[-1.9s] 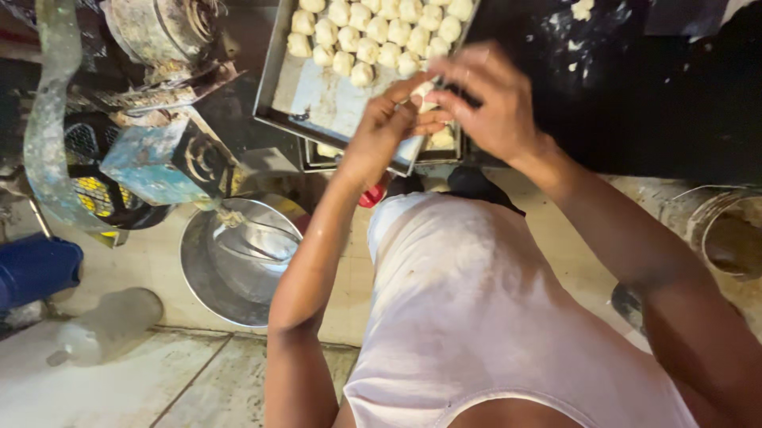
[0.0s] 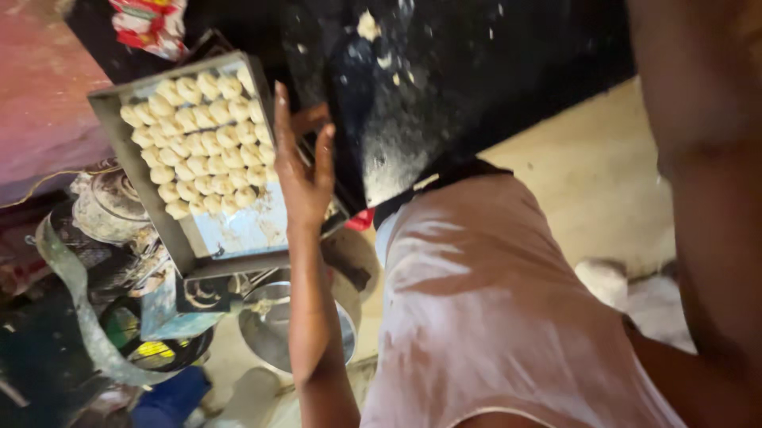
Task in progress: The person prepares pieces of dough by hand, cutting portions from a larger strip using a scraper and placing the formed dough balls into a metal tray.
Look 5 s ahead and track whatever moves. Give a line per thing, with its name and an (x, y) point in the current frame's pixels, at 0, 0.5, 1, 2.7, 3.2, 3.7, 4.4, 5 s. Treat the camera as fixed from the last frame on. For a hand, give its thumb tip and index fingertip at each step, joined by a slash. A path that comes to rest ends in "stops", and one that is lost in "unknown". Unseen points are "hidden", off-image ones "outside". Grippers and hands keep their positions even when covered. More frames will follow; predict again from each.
metal dough scraper: hidden hidden hidden hidden hidden hidden (422, 154) (476, 116)
long dough strip: hidden outside (440, 44) (468, 49) (472, 47) (381, 114) (499, 37) hidden
left hand: (332, 129)/(276, 88) (414, 97)/(393, 64) (427, 86)/(416, 71) (367, 143)/(357, 117) (369, 116)/(354, 106) (370, 120)/(339, 110) (359, 129)/(333, 113) (354, 135)/(331, 122)

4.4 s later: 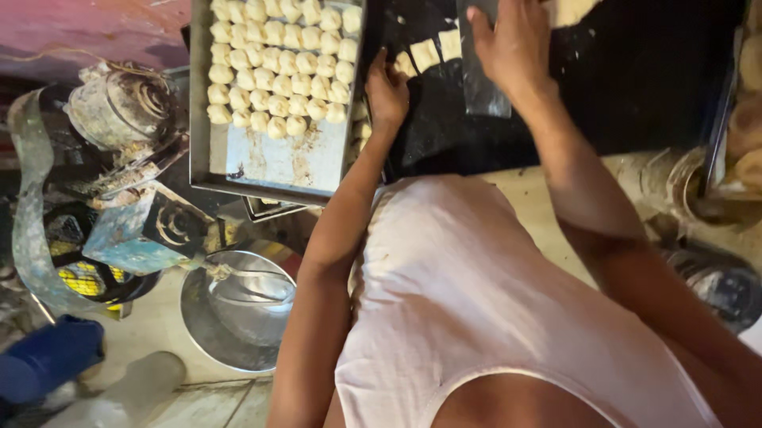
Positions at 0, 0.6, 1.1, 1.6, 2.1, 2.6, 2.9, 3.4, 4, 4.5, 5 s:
metal dough scraper: (482, 65) (545, 53) (591, 39) (596, 36) (609, 28) stops
small dough piece: (404, 64) (404, 64) (404, 64) (417, 70) (408, 66) (418, 89) (434, 76) (420, 132) (371, 100) hidden hidden
small dough piece: (425, 53) (425, 53) (425, 53) (425, 53) hidden hidden hidden hidden hidden (447, 40) (405, 44)
left hand: (398, 76)/(381, 50) (393, 77)/(379, 53) (391, 82)/(380, 64) (421, 75)/(399, 30) (405, 78)/(411, 64) (411, 87)/(409, 76) (415, 88)/(418, 79) (415, 134)/(425, 111) (366, 129)/(371, 107) (437, 69)/(428, 21) (402, 47)/(398, 34)
right hand: (468, 27)/(487, 1) (520, 16)/outside outside unknown

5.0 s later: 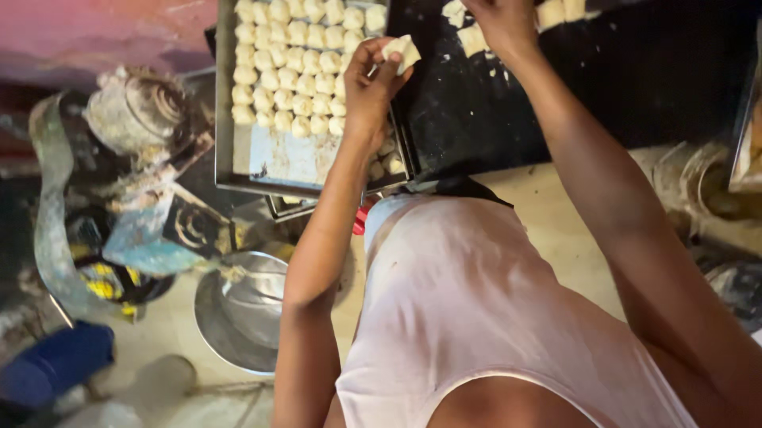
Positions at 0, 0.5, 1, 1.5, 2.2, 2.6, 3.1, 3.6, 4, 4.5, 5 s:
small dough piece: (401, 53) (383, 75) (360, 80) (349, 97) (358, 109) hidden hidden hidden hidden hidden hidden
small dough piece: (473, 40) (473, 40) (473, 40) (473, 40) (473, 40) (439, 37) (402, 34) (453, 40) (436, 63) (401, 72) (362, 84)
tiny dough scrap: hidden (375, 55) (375, 55) (375, 55) hidden hidden (457, 6) (452, 13) stops
left hand: (398, 56)/(394, 44) (385, 81)/(380, 61) (365, 91)/(358, 76) (346, 102)/(349, 73) (361, 144)/(364, 117) (409, 113)/(404, 82) (405, 45)/(395, 18) (440, 53)/(439, 30) (420, 73)/(426, 50) (399, 85)/(390, 54) (352, 139)/(333, 111)

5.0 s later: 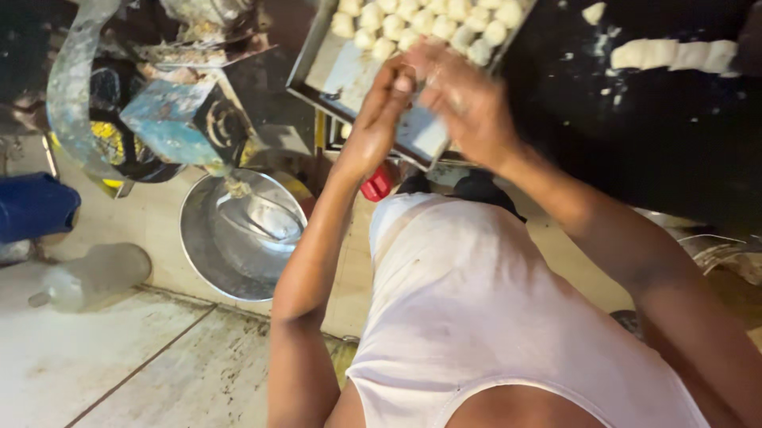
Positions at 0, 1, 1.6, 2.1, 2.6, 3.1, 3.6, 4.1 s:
small dough piece: (505, 32) (369, 18) stops
small dough piece: (629, 55) hidden (499, 38) (479, 35) (514, 51) (495, 87) (451, 92) hidden
tiny dough scrap: (593, 13) hidden hidden (535, 13) hidden hidden hidden hidden
left hand: (409, 101)/(402, 64) (525, 80)/(536, 35) (482, 67)/(491, 38) (469, 49)/(469, 33) (495, 62)/(498, 40) (481, 98)/(481, 75) (444, 102)/(463, 70) (304, 110)/(271, 73)

